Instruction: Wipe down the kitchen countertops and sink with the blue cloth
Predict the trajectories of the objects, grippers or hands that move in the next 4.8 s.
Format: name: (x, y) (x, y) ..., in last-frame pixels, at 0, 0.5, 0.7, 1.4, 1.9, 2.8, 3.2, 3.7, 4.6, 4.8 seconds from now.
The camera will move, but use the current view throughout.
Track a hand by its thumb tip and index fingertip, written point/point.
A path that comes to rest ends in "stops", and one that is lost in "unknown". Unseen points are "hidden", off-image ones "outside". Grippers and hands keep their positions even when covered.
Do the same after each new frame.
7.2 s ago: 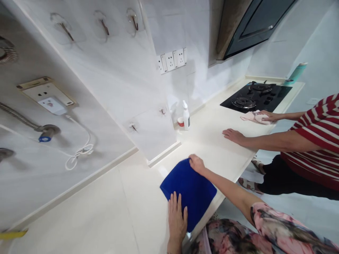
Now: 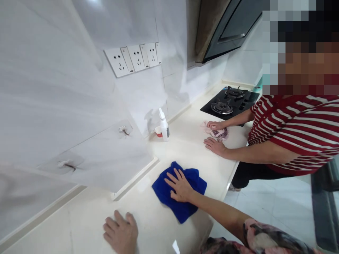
blue cloth: (179, 190) (193, 211) (193, 199) (170, 183) (158, 219) (197, 226) (191, 234) (146, 216) outside outside
left hand: (130, 215)/(116, 209) (129, 215)/(116, 211) (129, 215)/(116, 212) (128, 215)/(116, 213) (127, 216)/(116, 214) outside outside outside outside outside
right hand: (170, 193)/(164, 179) (188, 213)/(177, 200) (186, 194)/(178, 182) (158, 179)/(160, 166) (143, 228)/(139, 207) (194, 229)/(183, 215) (179, 226)/(173, 207) (133, 215)/(137, 196) outside outside

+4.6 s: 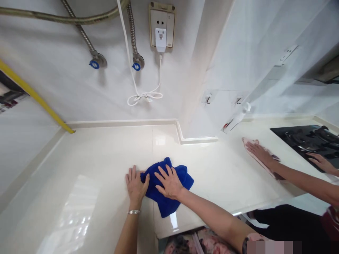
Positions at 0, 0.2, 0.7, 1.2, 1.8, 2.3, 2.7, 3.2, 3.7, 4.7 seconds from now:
blue cloth: (166, 186) (168, 188) (167, 182) (166, 175) (166, 176) (168, 176) (166, 175) (158, 191) (157, 187) (162, 134)
left hand: (147, 175)/(144, 173) (147, 176)/(146, 173) (142, 167)/(142, 165) (166, 202)/(167, 195) (165, 197)/(166, 195) (158, 193)/(159, 190) (160, 209)/(163, 206) (126, 214)/(129, 202) (170, 179)/(165, 166) (172, 129)/(171, 124)
right hand: (156, 187)/(155, 173) (170, 175)/(167, 165) (173, 157)/(170, 154) (189, 178)/(184, 172) (188, 174)/(186, 174) (190, 170)/(186, 170) (193, 184)/(189, 183) (210, 193)/(205, 187) (226, 194)/(225, 182) (226, 197)/(224, 183)

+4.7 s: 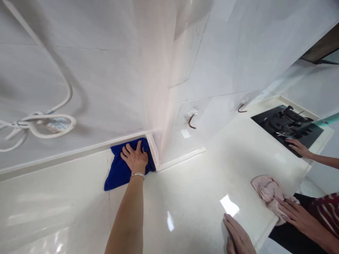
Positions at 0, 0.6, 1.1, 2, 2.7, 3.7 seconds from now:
blue cloth: (128, 164) (131, 178) (141, 212) (166, 240) (167, 237) (139, 204)
left hand: (143, 150)/(140, 142) (146, 167)/(143, 156) (159, 197)/(153, 184) (183, 237)/(180, 218) (182, 236)/(180, 217) (154, 187)/(150, 175)

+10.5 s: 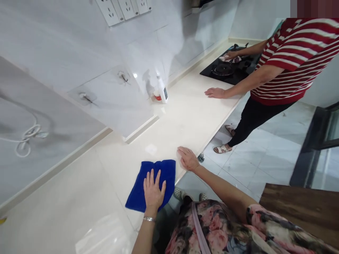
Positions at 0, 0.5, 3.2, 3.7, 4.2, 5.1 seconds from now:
blue cloth: (153, 185) (119, 251) outside outside outside (132, 219)
left hand: (162, 182)/(159, 171) (126, 235)/(119, 227) outside outside outside (144, 204)/(137, 194)

